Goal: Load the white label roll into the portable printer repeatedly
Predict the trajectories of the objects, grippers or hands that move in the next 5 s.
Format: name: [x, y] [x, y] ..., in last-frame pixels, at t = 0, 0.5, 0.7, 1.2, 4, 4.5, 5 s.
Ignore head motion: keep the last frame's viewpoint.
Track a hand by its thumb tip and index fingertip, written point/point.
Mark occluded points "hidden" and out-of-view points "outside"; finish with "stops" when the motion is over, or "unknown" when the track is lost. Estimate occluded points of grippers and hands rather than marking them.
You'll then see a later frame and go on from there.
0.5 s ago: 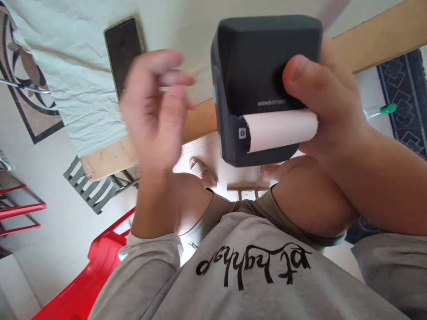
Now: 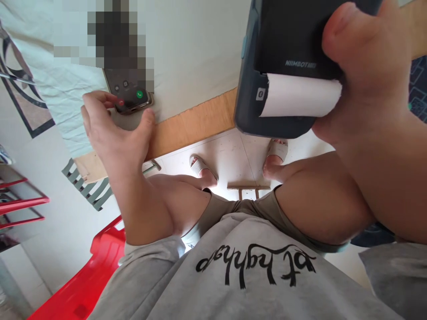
black portable label printer: [297, 58] [292, 61] [293, 60] [294, 62] [290, 66] stops
white label roll: [300, 96] [293, 101] [290, 102] [290, 105] stops
smartphone: [124, 64] [120, 57] [127, 63] [170, 92] stops
left hand: [145, 127]/[121, 107] [164, 108]/[113, 77] [155, 116]/[114, 81] [187, 137]/[143, 96] unknown
right hand: [312, 18]/outside [311, 22]/outside [303, 36]/outside [312, 39]/[307, 8] [310, 47]/[301, 12] [308, 48]/[301, 22] [303, 51]/[301, 23]

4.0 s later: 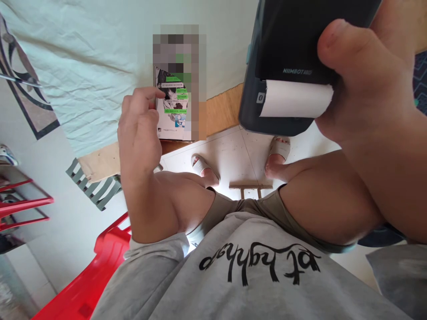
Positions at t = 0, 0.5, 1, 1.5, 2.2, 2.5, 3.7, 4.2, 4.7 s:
right hand: [324, 37]/[313, 1] [322, 38]/[312, 12] [316, 42]/[313, 13] [320, 36]/[306, 9] [313, 38]/outside [315, 36]/[321, 1] [319, 37]/[313, 11] [310, 42]/[313, 11] [307, 43]/[313, 13]

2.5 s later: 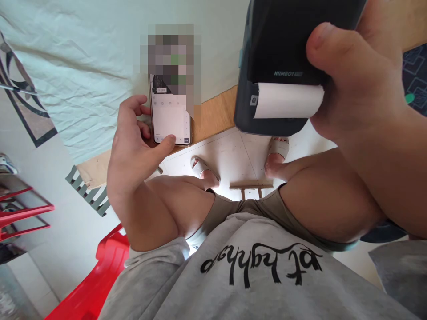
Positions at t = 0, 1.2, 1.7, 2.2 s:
left hand: [181, 144]/[145, 99] [181, 142]/[147, 98] [183, 143]/[148, 97] [122, 131]/[107, 84]
right hand: [306, 38]/[311, 3] [308, 40]/[304, 13] [301, 45]/[304, 13] [297, 45]/[304, 15]

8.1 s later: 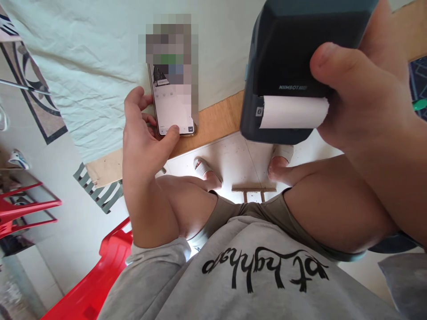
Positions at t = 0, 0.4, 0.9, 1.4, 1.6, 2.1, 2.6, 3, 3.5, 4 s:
left hand: [175, 147]/[141, 89] [182, 134]/[141, 90] [183, 135]/[143, 89] [186, 134]/[143, 89] [185, 133]/[143, 89] [133, 127]/[112, 84] [163, 105]/[157, 80] [162, 117]/[163, 86] unknown
right hand: [293, 68]/[314, 27] [313, 54]/[305, 26] [314, 54]/[306, 24] [312, 56]/[304, 25] [315, 54]/[306, 23] [313, 55]/[306, 26] [316, 53]/[305, 23] [315, 55]/[305, 25] [306, 55]/[307, 28] [295, 62]/[308, 29]

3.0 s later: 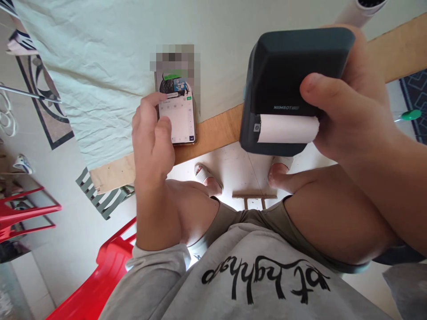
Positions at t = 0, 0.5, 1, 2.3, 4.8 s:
smartphone: [175, 98] [175, 98] [175, 98] [175, 98] [185, 87]
right hand: [302, 86]/[297, 50] [296, 84]/[299, 53] [287, 87]/[300, 53] [295, 88]/[294, 55] [301, 92]/[298, 53]

